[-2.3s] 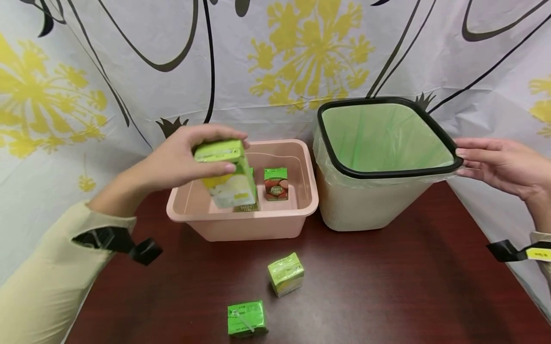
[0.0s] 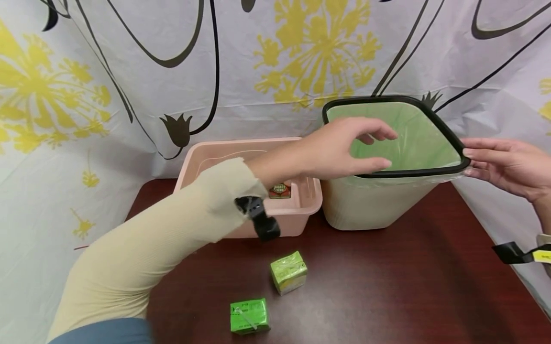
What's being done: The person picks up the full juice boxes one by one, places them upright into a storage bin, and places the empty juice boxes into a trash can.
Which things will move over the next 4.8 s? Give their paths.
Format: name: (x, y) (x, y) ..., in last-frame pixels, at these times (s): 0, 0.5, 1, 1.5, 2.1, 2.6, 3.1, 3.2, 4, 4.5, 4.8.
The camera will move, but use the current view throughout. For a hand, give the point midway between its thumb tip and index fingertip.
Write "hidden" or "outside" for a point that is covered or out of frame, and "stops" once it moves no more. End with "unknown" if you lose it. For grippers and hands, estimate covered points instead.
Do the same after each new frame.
bright green juice box: (250, 316) (250, 316) (250, 316) (250, 316) (251, 317) (245, 310) (230, 277) (229, 268) (266, 187) (321, 132) (354, 114)
left hand: (397, 151) (325, 201) (268, 248) (256, 293) (267, 311) (263, 307) (249, 272) (249, 263) (289, 172) (348, 107) (378, 93)

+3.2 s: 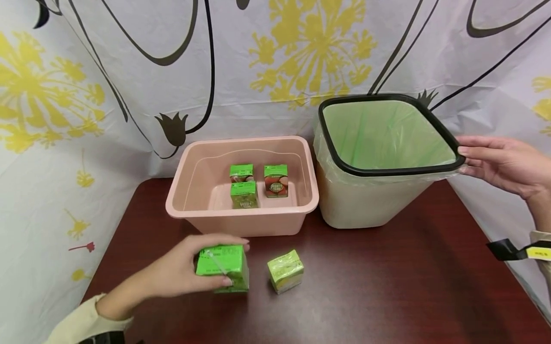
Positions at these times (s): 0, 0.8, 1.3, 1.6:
bright green juice box: (224, 268) (261, 186) (315, 131) (349, 112)
left hand: (245, 262) (284, 171) (343, 106) (372, 91)

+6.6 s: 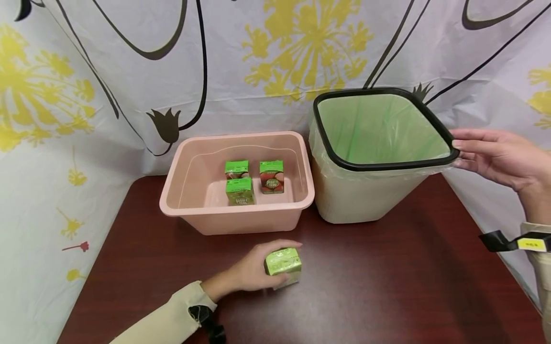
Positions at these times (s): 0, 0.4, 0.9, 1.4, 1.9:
light green and white pear juice box: (283, 267) (269, 245) (263, 197) (312, 135) hidden
left hand: (300, 260) (288, 236) (285, 186) (336, 113) unknown

